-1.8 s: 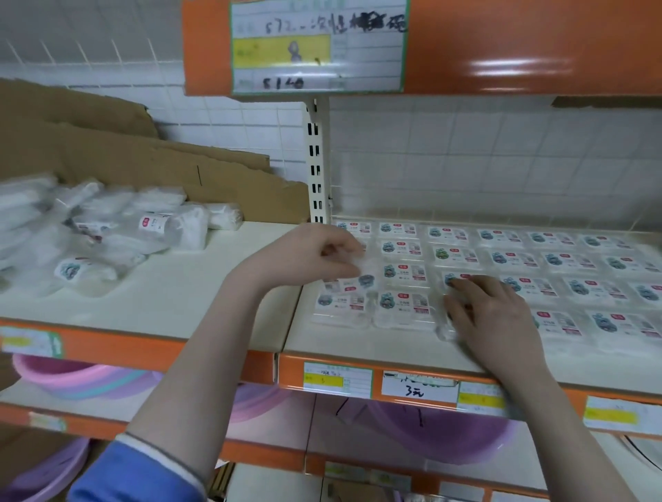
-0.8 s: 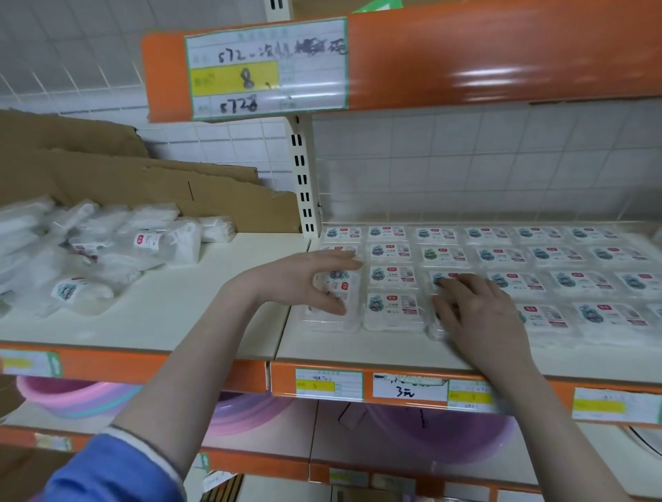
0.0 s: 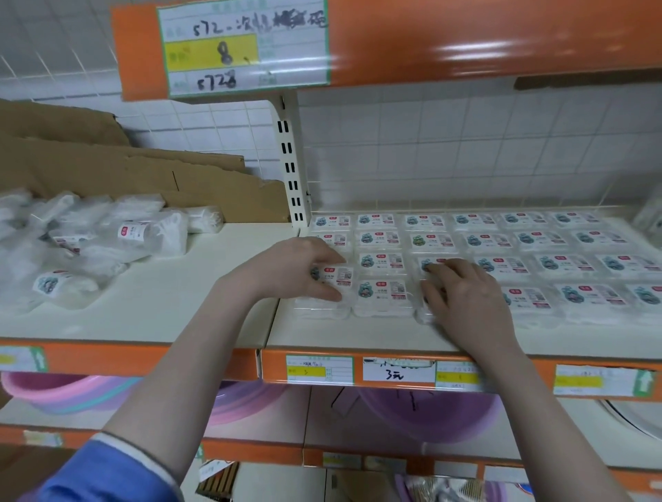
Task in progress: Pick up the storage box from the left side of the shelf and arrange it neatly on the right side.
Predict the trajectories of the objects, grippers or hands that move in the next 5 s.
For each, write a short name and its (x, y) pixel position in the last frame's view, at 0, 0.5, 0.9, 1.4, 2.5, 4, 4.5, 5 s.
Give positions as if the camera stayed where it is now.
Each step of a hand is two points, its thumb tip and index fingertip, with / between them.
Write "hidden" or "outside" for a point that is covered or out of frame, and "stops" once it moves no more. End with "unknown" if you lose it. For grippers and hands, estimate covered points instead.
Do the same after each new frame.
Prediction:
flat clear floss pick box: (331, 278) (323, 316) (319, 326) (318, 321) (298, 321) stops
clear cylindrical floss pick container: (64, 288) (64, 288) (64, 288) (64, 288) (64, 288) (59, 284) (75, 284) (96, 287)
left hand: (342, 295)/(345, 256) (337, 334)/(337, 283) (334, 340)/(337, 296) (326, 332)/(330, 296) (189, 348)/(163, 332) outside outside outside
right hand: (429, 282)/(433, 278) (422, 281)/(434, 275) (421, 281)/(433, 276) (421, 281)/(433, 275) (301, 305)/(316, 283) (55, 304)/(74, 267) (86, 297)/(92, 263) (95, 307)/(100, 268)

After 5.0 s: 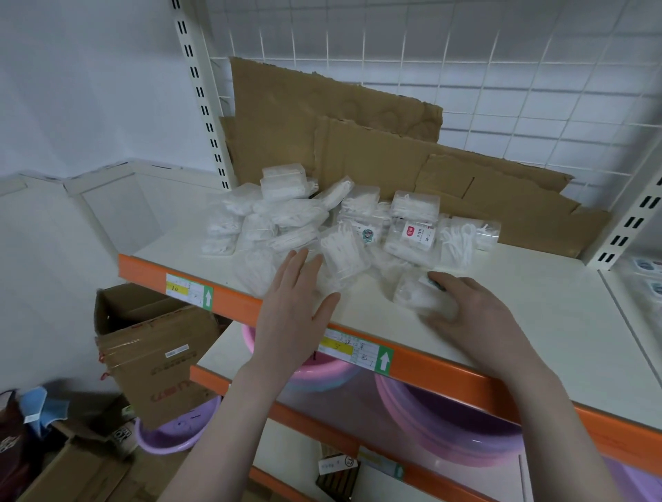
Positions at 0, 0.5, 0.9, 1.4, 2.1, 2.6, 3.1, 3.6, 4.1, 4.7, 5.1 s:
flat clear floss pick box: (345, 254) (345, 254) (345, 254) (360, 260) (423, 304) outside outside outside outside outside outside
clear cylindrical floss pick container: (426, 294) (449, 296) (457, 295) (448, 290) (596, 345) outside outside outside outside outside outside
left hand: (335, 293)/(317, 263) (361, 281)/(344, 234) (353, 281)/(359, 225) (364, 282)/(366, 239) (431, 331)/(429, 275) outside/(651, 339) outside outside outside outside outside
right hand: (424, 315)/(427, 273) (453, 313)/(461, 272) (461, 312)/(469, 276) (454, 308)/(462, 268) (594, 344)/(615, 298) outside outside outside outside outside outside

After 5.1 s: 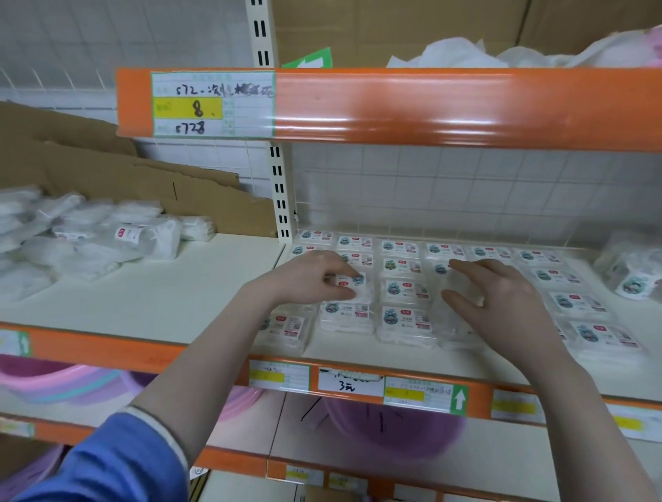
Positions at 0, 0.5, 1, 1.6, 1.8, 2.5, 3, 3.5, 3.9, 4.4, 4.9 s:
flat clear floss pick box: (348, 287) (352, 298) (355, 299) (357, 316) (354, 328) (346, 332) (343, 337) (324, 332) (324, 332) hidden hidden
clear cylindrical floss pick container: (453, 305) (452, 304) (453, 304) (452, 301) (447, 302) (449, 310) (455, 311) (540, 334) outside outside outside
left hand: (353, 293)/(361, 275) (343, 320)/(357, 275) (349, 318)/(363, 276) (363, 337)/(367, 293) (362, 354)/(368, 305) (351, 360)/(358, 311) (351, 352)/(362, 313) (416, 325)/(418, 294) (564, 338)/(550, 306) (641, 325)/(592, 317) (652, 314)/(596, 296)
right hand: (448, 295)/(453, 265) (443, 293)/(449, 262) (442, 291)/(449, 261) (440, 292)/(450, 261) (437, 291)/(445, 260) (438, 299)/(446, 268) (445, 302)/(456, 272) (532, 318)/(557, 287) outside outside outside

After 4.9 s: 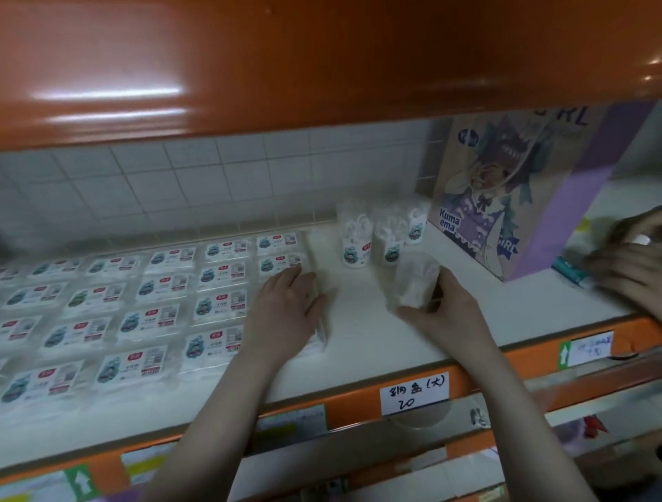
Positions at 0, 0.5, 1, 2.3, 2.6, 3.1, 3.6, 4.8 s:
clear cylindrical floss pick container: (416, 282) (422, 271) (418, 282) (428, 282) (444, 248) (427, 244) (426, 245) (425, 253)
right hand: (392, 307)/(417, 267) (415, 299)/(424, 255) (419, 288)/(421, 248) (424, 273)/(406, 243) (443, 241)/(430, 206) (428, 238)/(416, 207) (435, 244)/(416, 218) (366, 223)/(370, 206)

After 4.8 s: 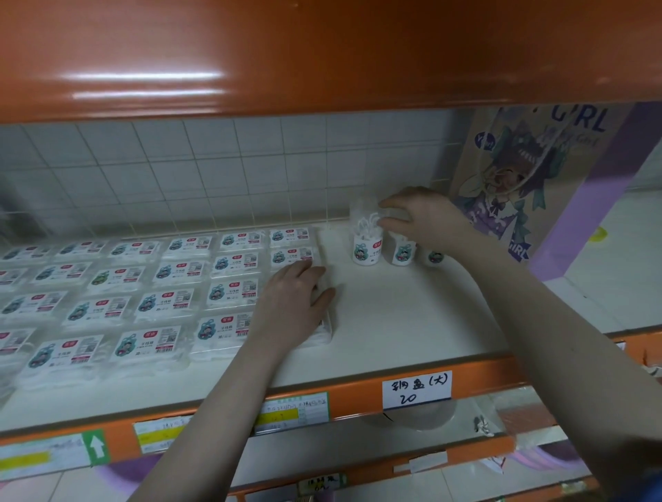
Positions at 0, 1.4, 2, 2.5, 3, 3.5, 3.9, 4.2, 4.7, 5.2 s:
clear cylindrical floss pick container: (434, 254) (436, 243) (434, 239) (436, 240) (436, 240) hidden hidden hidden hidden hidden
left hand: (329, 289)/(321, 269) (330, 291)/(320, 275) (335, 287)/(318, 279) (308, 306)/(288, 299) (106, 413)/(94, 381) outside outside outside outside outside
right hand: (378, 220)/(382, 205) (447, 243)/(430, 215) (455, 238)/(434, 217) (410, 288)/(417, 267) (232, 363)/(248, 330) outside outside outside outside outside

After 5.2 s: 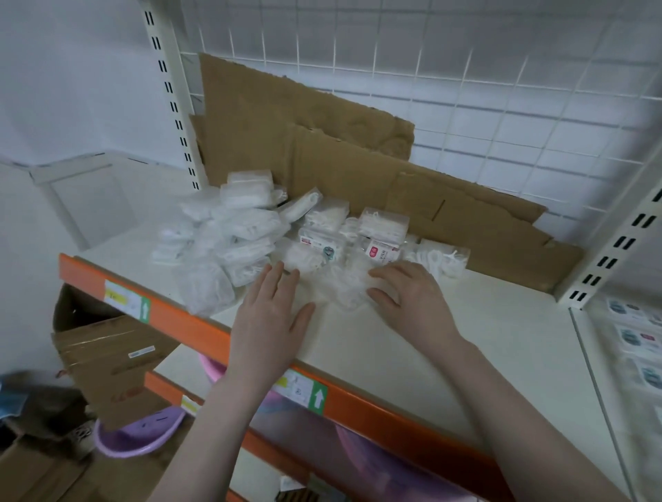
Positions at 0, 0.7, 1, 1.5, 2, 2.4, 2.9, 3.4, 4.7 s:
flat clear floss pick box: (341, 287) (348, 291) (356, 291) (359, 303) (367, 315) (435, 352) (620, 498) outside outside
flat clear floss pick box: (370, 274) (409, 293) (446, 313) (464, 339) (498, 345) (643, 417) outside outside outside
left hand: (310, 304)/(291, 283) (339, 297)/(335, 261) (352, 302)/(342, 285) (369, 321)/(361, 296) (391, 341)/(380, 291) (468, 394)/(456, 327) outside/(632, 461) outside outside
right hand: (370, 292)/(373, 284) (405, 311)/(423, 272) (440, 331)/(459, 291) (460, 357)/(475, 314) (490, 355)/(510, 320) (632, 434)/(661, 380) outside outside outside

